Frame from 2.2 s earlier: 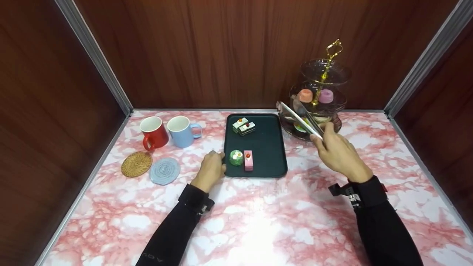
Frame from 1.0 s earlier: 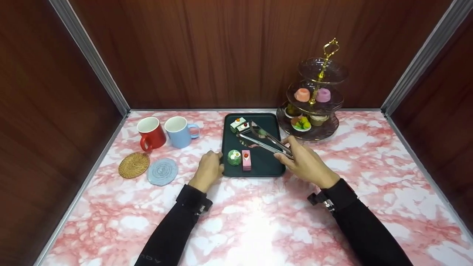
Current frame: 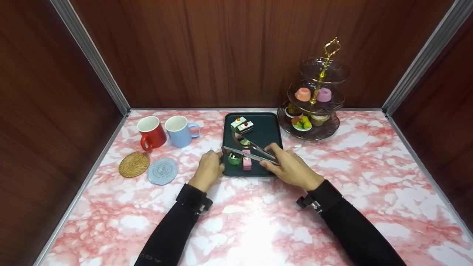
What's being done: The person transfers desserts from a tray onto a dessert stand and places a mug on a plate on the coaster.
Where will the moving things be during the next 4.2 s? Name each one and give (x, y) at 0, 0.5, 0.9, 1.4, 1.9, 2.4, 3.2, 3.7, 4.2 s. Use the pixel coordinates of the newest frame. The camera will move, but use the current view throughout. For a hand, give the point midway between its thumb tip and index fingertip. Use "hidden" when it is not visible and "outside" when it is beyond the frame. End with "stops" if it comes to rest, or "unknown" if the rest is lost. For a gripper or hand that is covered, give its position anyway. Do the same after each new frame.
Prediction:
metal serving tongs: (251, 151) (249, 153) (248, 153) (248, 155) (248, 154) (249, 154) (253, 148) (259, 143) (270, 137)
round green cupcake: (234, 158) (234, 158) (234, 158) (234, 158) (234, 158) (234, 155) (238, 148) (243, 143) (253, 136)
right hand: (267, 156) (265, 157) (265, 158) (264, 158) (264, 158) (265, 157) (269, 153) (276, 149) (288, 144)

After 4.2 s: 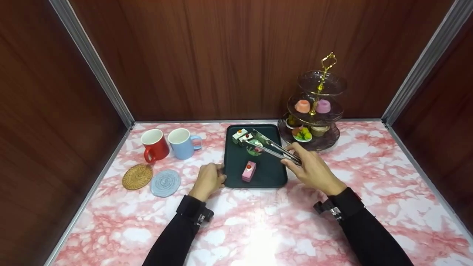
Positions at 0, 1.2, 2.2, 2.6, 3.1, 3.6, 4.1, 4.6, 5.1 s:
metal serving tongs: (271, 149) (293, 138) (312, 127) (320, 124) (324, 122) (325, 123) (326, 123) (331, 122) (333, 122)
round green cupcake: (254, 148) (274, 135) (294, 122) (303, 118) (311, 115) (315, 115) stops
right hand: (288, 155) (308, 146) (328, 136) (335, 132) (340, 130) (341, 130) (341, 130) (343, 130) (345, 131)

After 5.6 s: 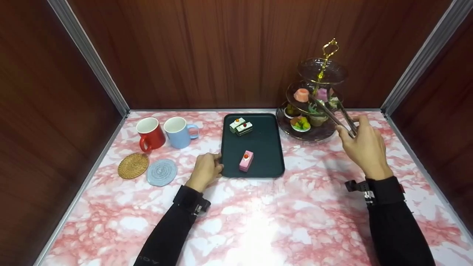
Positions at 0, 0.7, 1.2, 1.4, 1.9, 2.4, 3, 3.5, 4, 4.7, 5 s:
metal serving tongs: (336, 112) (320, 117) (304, 126) (299, 132) (290, 146) (286, 155) (279, 159) (273, 160) stops
right hand: (347, 121) (336, 127) (322, 134) (315, 140) (306, 150) (300, 158) (293, 161) (288, 161) stops

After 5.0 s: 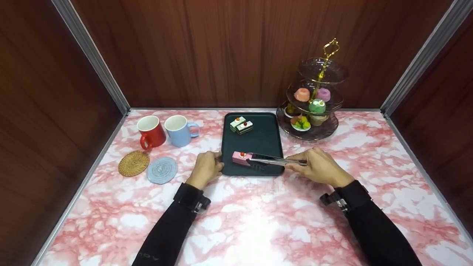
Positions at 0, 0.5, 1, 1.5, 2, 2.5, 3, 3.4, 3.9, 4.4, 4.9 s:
metal serving tongs: (275, 160) (279, 155) (283, 149) (290, 138) (296, 125) (308, 111) (315, 96) (324, 87) (333, 78) stops
pink cake slice: (242, 158) (244, 152) (247, 141) (255, 125) (265, 107) (281, 90) (290, 72) (298, 62) (311, 55) (312, 58) (313, 66)
right hand: (291, 162) (293, 159) (296, 152) (303, 143) (310, 132) (320, 119) (328, 105) (333, 96) (343, 86) stops

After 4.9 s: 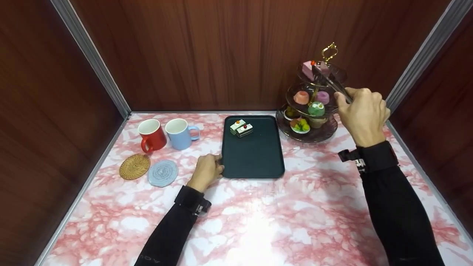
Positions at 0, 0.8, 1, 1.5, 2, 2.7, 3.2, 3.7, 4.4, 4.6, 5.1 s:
metal serving tongs: (332, 82) (332, 82) (328, 82) (311, 94) (292, 106) (277, 122) (268, 133) (265, 133) (262, 133) stops
right hand: (344, 88) (342, 90) (340, 91) (324, 101) (307, 113) (290, 127) (282, 135) (277, 137) (276, 136) (278, 137) (283, 142)

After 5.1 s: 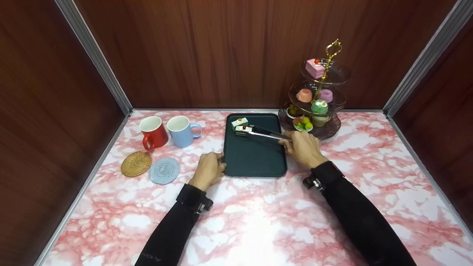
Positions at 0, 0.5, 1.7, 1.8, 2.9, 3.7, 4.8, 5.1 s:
metal serving tongs: (265, 134) (266, 135) (282, 137) (283, 136) (302, 123) (317, 113) (351, 92) (362, 90)
dark layered cake slice with white top: (244, 131) (243, 132) (254, 131) (255, 129) (272, 108) (286, 94) (323, 70) (334, 67)
right hand: (286, 140) (285, 140) (299, 145) (300, 144) (318, 129) (333, 121) (368, 104) (377, 101)

